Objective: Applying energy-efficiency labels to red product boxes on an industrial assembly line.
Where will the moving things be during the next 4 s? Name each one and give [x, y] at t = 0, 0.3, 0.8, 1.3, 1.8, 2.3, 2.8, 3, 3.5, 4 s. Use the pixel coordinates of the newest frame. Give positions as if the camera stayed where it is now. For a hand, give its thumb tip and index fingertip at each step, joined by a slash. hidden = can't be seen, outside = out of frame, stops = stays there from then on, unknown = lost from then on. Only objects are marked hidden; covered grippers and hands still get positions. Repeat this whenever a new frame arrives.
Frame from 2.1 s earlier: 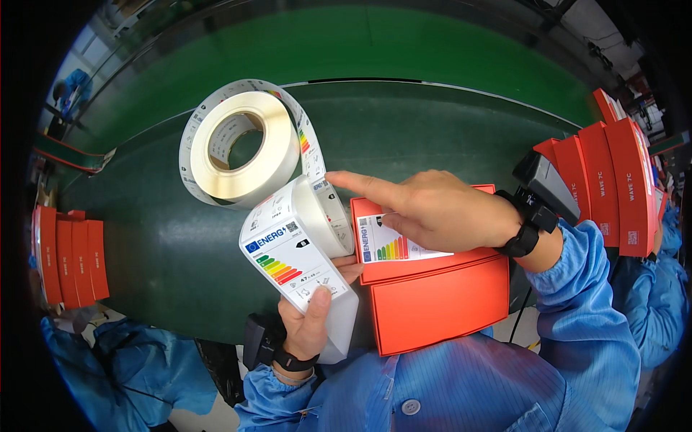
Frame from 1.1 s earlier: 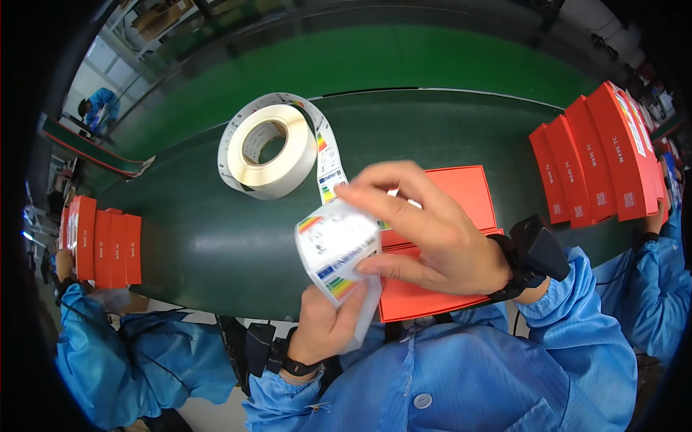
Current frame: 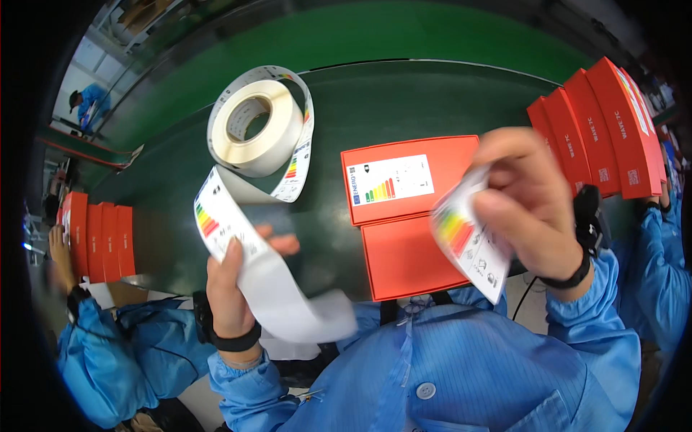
energy label: [474, 238] [410, 266] [398, 264] [397, 263] [383, 263] [421, 255] stops
pair of red product boxes: hidden hidden [184, 237] [184, 237] [184, 237] [184, 237] [184, 237] [186, 239] [180, 237] [108, 146]
left hand: [231, 240]/[268, 224] [318, 286]/[347, 290] [331, 292]/[361, 279] [334, 295]/[361, 281] [341, 299]/[354, 276] [323, 294]/[332, 293] [140, 269]/[128, 262] [162, 244]/[154, 245] [156, 237]/[142, 229] unknown
right hand: [480, 212]/[458, 170] [415, 250]/[363, 205] [402, 254]/[355, 208] [399, 254]/[353, 207] [405, 264]/[370, 218] [454, 199]/[442, 148] [198, 257]/[218, 237] [200, 243]/[216, 233] [188, 223]/[199, 232] outside/[283, 32]

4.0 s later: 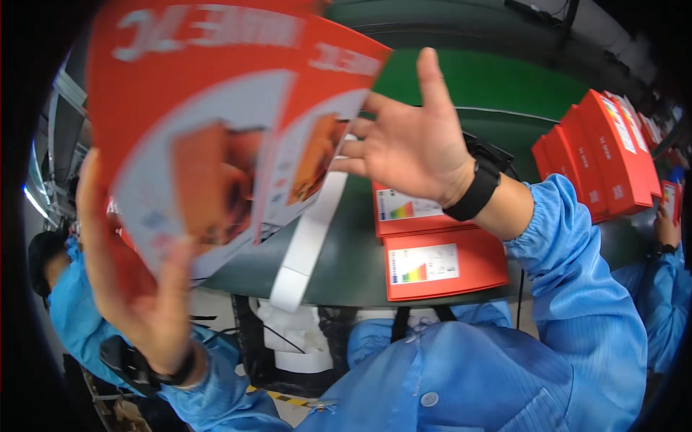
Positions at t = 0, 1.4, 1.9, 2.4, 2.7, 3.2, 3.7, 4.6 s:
roll of energy labels with trailing strip: [311, 238] [311, 238] [311, 238] [274, 177] [260, 189] [265, 181] [265, 178] [276, 165]
pair of red product boxes: [238, 140] [437, 226] [438, 232] stops
left hand: [170, 234]/[91, 158] [389, 235]/[370, 201] [284, 322]/[262, 297] [278, 319]/[273, 314] [265, 302]/[266, 307] [190, 294]/[209, 310] [264, 312]/[270, 313] [299, 267]/[328, 259]
right hand: [433, 48]/[322, 91] [499, 194]/[491, 162] [558, 165]/[539, 138] [361, 331]/[354, 309] [254, 273]/[277, 293] [312, 233]/[306, 239] [302, 307]/[319, 323] [349, 281]/[334, 260]

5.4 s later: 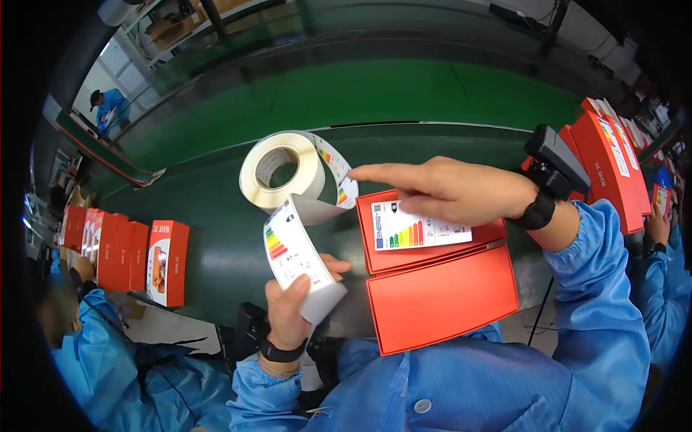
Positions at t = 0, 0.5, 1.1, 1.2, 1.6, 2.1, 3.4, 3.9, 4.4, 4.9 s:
roll of energy labels with trailing strip: [282, 172] [276, 167] [281, 164] [281, 164] [284, 166] [288, 175] [287, 177] [288, 179] [283, 188] [284, 186]
energy label: [419, 227] [397, 227] [399, 226] [400, 227] [385, 236] [400, 229] stops
energy label: [295, 252] [322, 254] [325, 253] [325, 254] [326, 255] [330, 253] [378, 322] [429, 313] [401, 319] [404, 317]
left hand: [302, 279]/[331, 266] [336, 285]/[356, 268] [340, 288]/[355, 265] [341, 288]/[354, 264] [343, 290]/[352, 264] [344, 286]/[356, 268] [332, 243]/[376, 226] [246, 265]/[304, 257] [336, 330]/[341, 309] [378, 327]/[375, 295]
right hand: [404, 205]/[355, 172] [389, 212]/[339, 173] [390, 212]/[341, 173] [391, 211]/[341, 173] [391, 223]/[342, 195] [430, 182]/[420, 148] [391, 291]/[376, 283] [424, 291]/[375, 268] [416, 299]/[346, 265] [413, 303]/[352, 261]

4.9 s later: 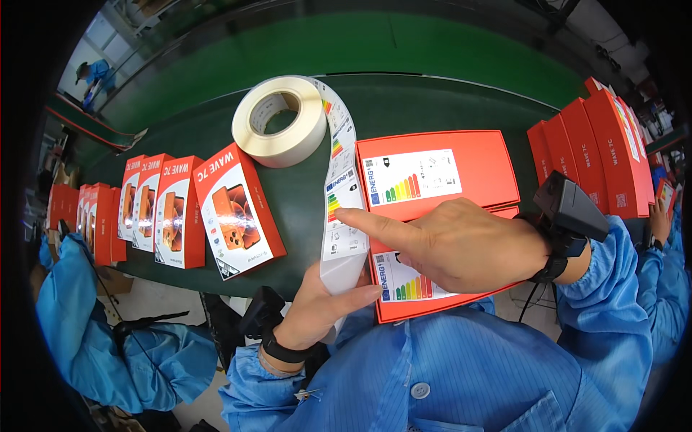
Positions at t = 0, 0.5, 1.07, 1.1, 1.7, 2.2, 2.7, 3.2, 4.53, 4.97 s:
energy label: [411, 279] [394, 288] [413, 267] [413, 267] [413, 267] [413, 267] [413, 267] [413, 267] hidden hidden
pair of red product boxes: [210, 213] [210, 213] [210, 213] [210, 213] [208, 210] [210, 213] [131, 149] [427, 138] [404, 200] [408, 231]
left hand: [380, 290]/[375, 253] [377, 290]/[374, 253] [373, 274]/[374, 245] [369, 269]/[372, 244] [260, 264]/[261, 257] [202, 247]/[181, 239] [87, 266]/[63, 238] [343, 157]/[323, 114] [301, 213]/[299, 171] [297, 186]/[315, 148]
right hand: [418, 263]/[353, 212] [411, 272]/[349, 238] [468, 206]/[450, 152] [474, 203]/[457, 145] [205, 187]/[197, 149] [183, 180]/[202, 158] [123, 68]/[184, 19] [587, 119]/[564, 87] [494, 208]/[485, 169] [517, 213]/[515, 176]

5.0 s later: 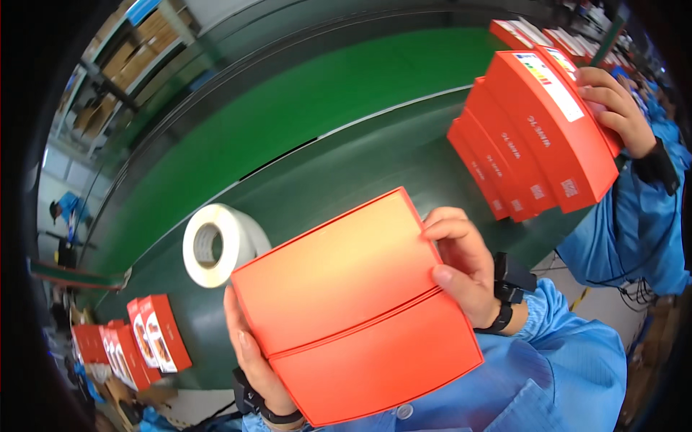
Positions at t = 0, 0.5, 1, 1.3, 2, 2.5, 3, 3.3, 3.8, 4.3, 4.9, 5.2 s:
roll of energy labels with trailing strip: [222, 245] [222, 245] [222, 245] [222, 245] [179, 317] [191, 291] [186, 288] [196, 287] [190, 285] [210, 247] [204, 251] [203, 252]
pair of red product boxes: [355, 311] [392, 286] [403, 263] [395, 298] stops
energy label: hidden hidden hidden hidden hidden hidden [278, 367] [314, 375] [246, 388] [349, 229] [315, 277] [317, 280]
energy label: hidden hidden hidden hidden hidden hidden [190, 335] [243, 368] [216, 366] [194, 297] [244, 319] [245, 317]
left hand: [230, 337]/[238, 287] [294, 324]/[327, 293] [274, 372]/[248, 328] [309, 380]/[274, 366] [248, 429]/[230, 431] [149, 373]/[126, 330] [256, 376]/[275, 358] [278, 383]/[282, 349] [203, 361]/[231, 325] [184, 316]/[229, 288] [246, 355]/[280, 299] [250, 353]/[279, 301]
right hand: [437, 276]/[424, 234] [468, 209]/[421, 218] [543, 201]/[487, 164] [613, 322]/[603, 262] [180, 418]/[146, 328] [253, 389]/[273, 369] [179, 360]/[198, 327] [278, 379]/[228, 358] [267, 385]/[232, 400] [312, 220]/[248, 192] [316, 254]/[228, 214] [330, 260]/[246, 220]

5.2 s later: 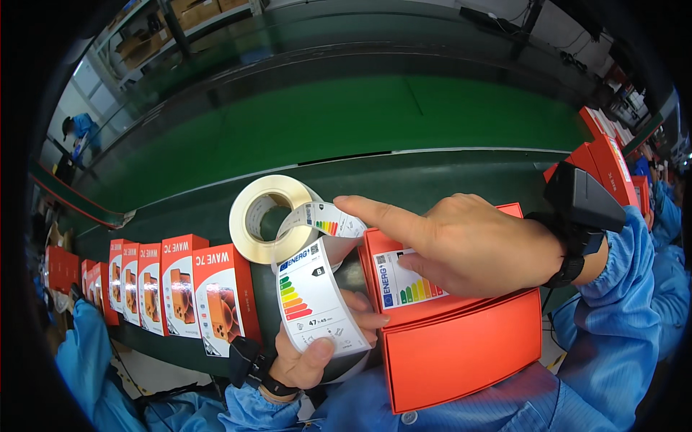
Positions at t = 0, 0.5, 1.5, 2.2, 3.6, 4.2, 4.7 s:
roll of energy labels with trailing strip: [274, 219] [273, 219] [277, 224] [269, 242] [278, 235] stops
energy label: [409, 281] [408, 280] [390, 276] hidden [431, 268] stops
energy label: [318, 302] [318, 302] [321, 304] [334, 355] [442, 364] stops
left hand: [329, 342]/[351, 294] [330, 341]/[353, 296] [336, 340]/[349, 291] [357, 365]/[366, 335] [340, 401]/[365, 354] [343, 396]/[370, 357] [346, 401]/[360, 341]
right hand: [425, 266]/[361, 205] [419, 260]/[352, 201] [396, 266]/[373, 210] [368, 368]/[333, 337] [452, 340]/[376, 297] [447, 343]/[373, 300] [445, 339]/[374, 298]

